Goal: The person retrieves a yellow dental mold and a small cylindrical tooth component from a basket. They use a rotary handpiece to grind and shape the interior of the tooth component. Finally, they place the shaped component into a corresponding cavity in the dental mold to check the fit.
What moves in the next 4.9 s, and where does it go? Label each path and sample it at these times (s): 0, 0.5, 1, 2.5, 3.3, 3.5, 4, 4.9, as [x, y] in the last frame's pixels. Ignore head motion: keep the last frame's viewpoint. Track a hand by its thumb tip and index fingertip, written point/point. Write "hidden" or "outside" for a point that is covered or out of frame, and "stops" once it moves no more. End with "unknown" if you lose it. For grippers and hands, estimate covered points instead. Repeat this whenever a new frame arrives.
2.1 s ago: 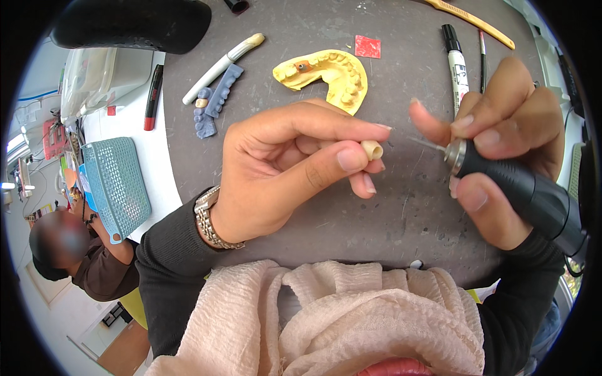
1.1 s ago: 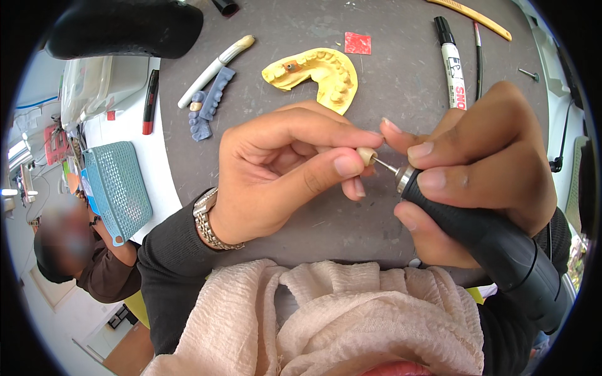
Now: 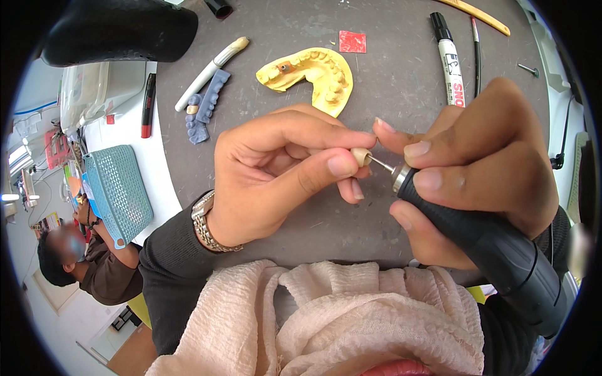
small ivory tooth crown: [361, 157] [357, 154] [354, 157] [348, 156] [351, 150] [348, 148] [346, 149] [347, 160]
black rotary handpiece: [487, 244] [482, 247] [480, 241] [501, 220] [496, 227] [484, 231] [471, 241] [470, 250]
left hand: [344, 172]/[359, 143] [335, 166]/[357, 139] [332, 165]/[357, 139] [330, 160]/[350, 140] [337, 157]/[353, 134] [337, 164]/[349, 131] [340, 180]/[339, 135] [340, 172]/[338, 157]
right hand: [393, 204]/[420, 180] [390, 204]/[407, 179] [388, 203]/[405, 180] [414, 221]/[452, 178] [396, 217]/[434, 179] [387, 209]/[417, 176] [384, 197]/[397, 173] [383, 212]/[397, 190]

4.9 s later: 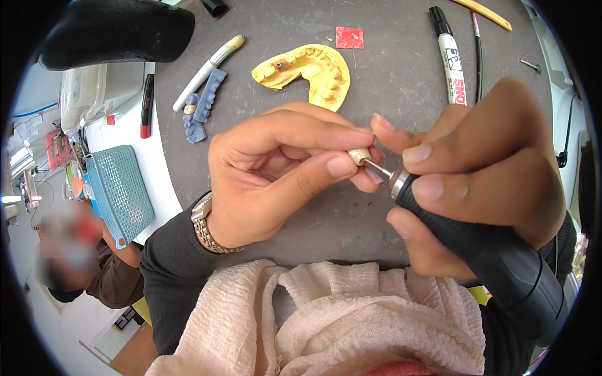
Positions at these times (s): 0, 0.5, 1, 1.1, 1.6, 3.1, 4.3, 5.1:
small ivory tooth crown: [359, 156] [369, 154] [360, 154] [365, 154] [356, 184] [296, 84] [311, 94] [327, 103]
black rotary handpiece: [487, 252] [495, 255] [488, 250] [489, 253] [551, 202] [539, 183] [542, 183] [544, 183]
left hand: [353, 170]/[350, 153] [354, 170]/[366, 138] [342, 170]/[360, 133] [342, 165]/[365, 130] [337, 192]/[362, 159] [265, 107]/[287, 50] [277, 109]/[303, 59] [298, 121]/[314, 72]
right hand: [396, 212]/[418, 188] [402, 208]/[425, 186] [396, 209]/[415, 179] [400, 210]/[423, 181] [468, 168]/[507, 132] [460, 147]/[487, 113] [463, 146]/[487, 108] [467, 139]/[488, 105]

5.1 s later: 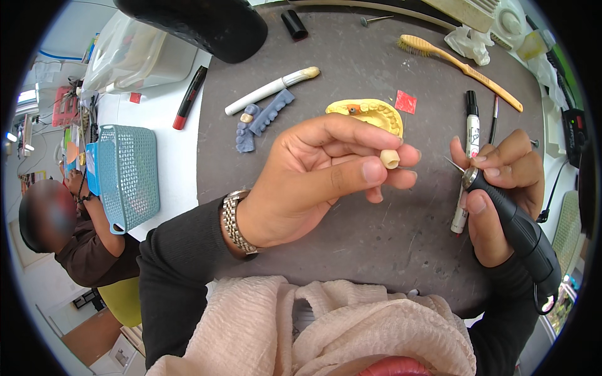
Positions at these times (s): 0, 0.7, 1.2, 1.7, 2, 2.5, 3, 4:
small ivory tooth crown: [389, 159] [397, 178] [402, 192] [411, 195] [411, 197] [406, 198] [395, 195] [347, 102]
black rotary handpiece: [520, 231] [515, 239] [502, 251] [501, 261] [497, 266] [488, 270] [479, 266] [520, 223]
left hand: [363, 166]/[386, 133] [381, 191]/[390, 151] [389, 200]/[397, 171] [399, 205]/[411, 178] [398, 211]/[409, 181] [394, 211]/[404, 186] [380, 211]/[391, 183] [347, 114]/[348, 91]
right hand: [471, 199]/[490, 178] [458, 228]/[490, 202] [440, 247]/[479, 218] [432, 247]/[465, 227] [431, 247]/[464, 227] [421, 239]/[453, 222] [409, 235]/[439, 219] [460, 174]/[480, 163]

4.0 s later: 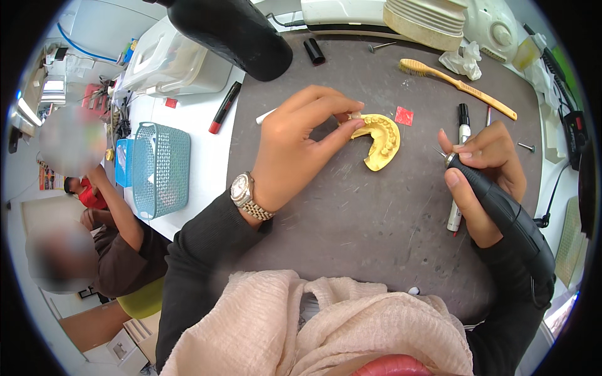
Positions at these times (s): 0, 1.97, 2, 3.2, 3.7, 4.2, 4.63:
black rotary handpiece: [508, 214] [504, 201] stops

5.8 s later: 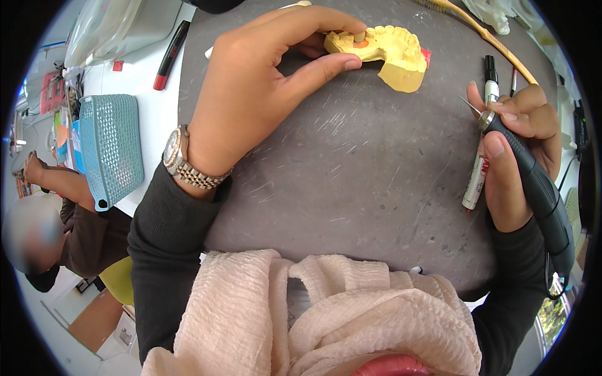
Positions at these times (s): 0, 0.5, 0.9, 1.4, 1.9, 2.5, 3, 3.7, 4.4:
small ivory tooth crown: [359, 37] [361, 43] [362, 55] [367, 53] [366, 56] [372, 50] [361, 42] [361, 61] [363, 53]
yellow dental mold: [390, 48] [391, 56] [391, 70] [391, 70] [391, 70] [397, 64] [392, 53] [390, 77] [390, 77]
left hand: [355, 58]/[356, 25] [344, 75]/[354, 38] [350, 67]/[356, 45] [355, 65]/[352, 48] [359, 85]/[361, 35] [362, 84]/[361, 45] [359, 72]/[357, 35] [356, 83]/[355, 53] [358, 61]/[357, 44]
right hand: [490, 143]/[504, 123] [495, 140]/[508, 122] [493, 139]/[507, 119] [489, 130]/[506, 118] stops

